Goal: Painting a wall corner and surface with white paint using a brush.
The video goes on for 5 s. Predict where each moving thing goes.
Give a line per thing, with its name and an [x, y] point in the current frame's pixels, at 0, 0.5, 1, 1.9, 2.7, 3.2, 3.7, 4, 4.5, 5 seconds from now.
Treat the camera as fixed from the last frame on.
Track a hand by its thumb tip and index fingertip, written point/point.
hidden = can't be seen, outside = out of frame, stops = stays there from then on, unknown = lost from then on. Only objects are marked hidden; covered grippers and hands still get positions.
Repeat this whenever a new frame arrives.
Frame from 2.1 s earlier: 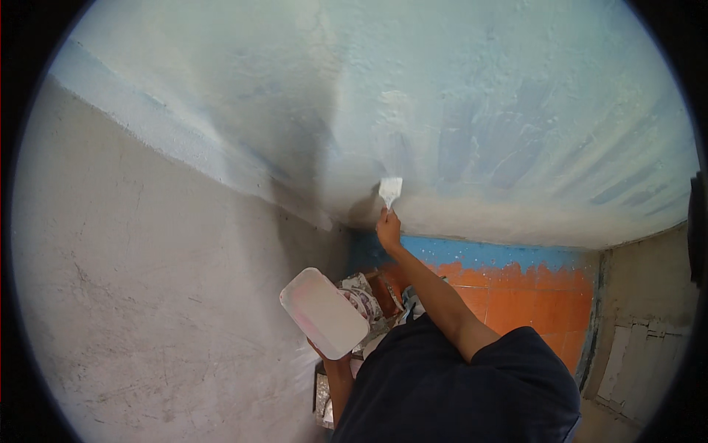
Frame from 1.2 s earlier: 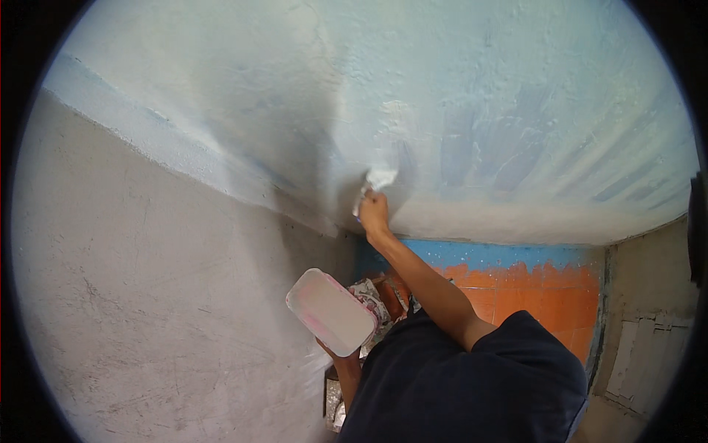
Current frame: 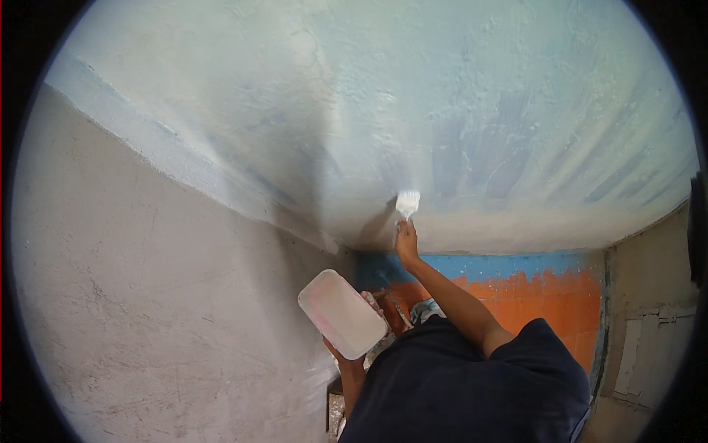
white paint brush: [407, 208] [384, 151] [390, 186] [397, 159] [402, 174] [393, 125] [407, 185] [359, 25] [389, 178] [366, 90]
white rectangular plastic paint tray: [342, 315] [344, 316] [342, 316] [339, 316] [340, 312] [348, 306] [332, 316] [333, 317] [318, 327] [316, 324]
right hand: [403, 218]/[395, 222] [381, 173]/[374, 176] [385, 192]/[376, 209] [393, 179]/[383, 191] [403, 187]/[389, 189] [378, 123]/[375, 133] [408, 184]/[400, 195] [358, 21]/[342, 25] [386, 166]/[388, 172] [372, 100]/[361, 117]

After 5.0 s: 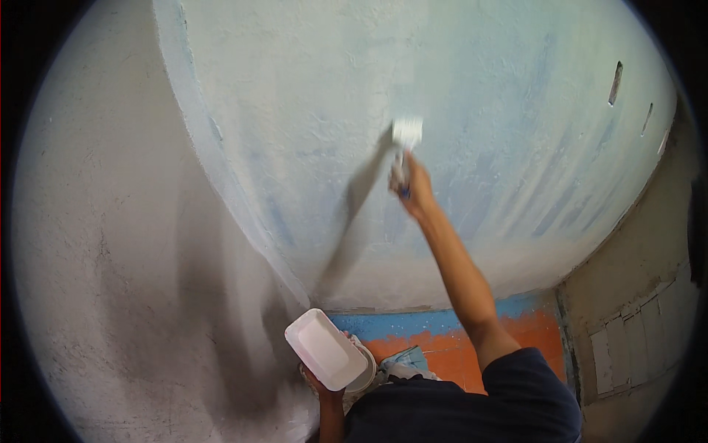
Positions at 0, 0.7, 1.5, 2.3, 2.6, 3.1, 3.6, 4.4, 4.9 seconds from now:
white paint brush: [405, 143] [388, 134] [372, 191] [371, 211] [371, 168] [372, 242] [368, 166] [419, 145] [410, 235]
white rectangular plastic paint tray: [325, 349] [323, 354] [319, 357] [322, 362] [319, 363] [323, 361] [315, 363] [330, 351] [328, 360]
left hand: [302, 363]/[324, 332] [299, 366]/[318, 341] [295, 369]/[317, 340] [299, 368]/[322, 345] [297, 369]/[319, 346] [300, 366]/[323, 345] [293, 366]/[316, 346] [309, 357]/[332, 335] [305, 363]/[328, 343]
right hand: [407, 151]/[398, 161] [392, 136]/[382, 145] [375, 196]/[366, 207] [368, 217]/[368, 226] [369, 165]/[373, 171] [374, 246]/[373, 259] [369, 171]/[363, 192] [422, 152]/[413, 169] [410, 236]/[407, 243]

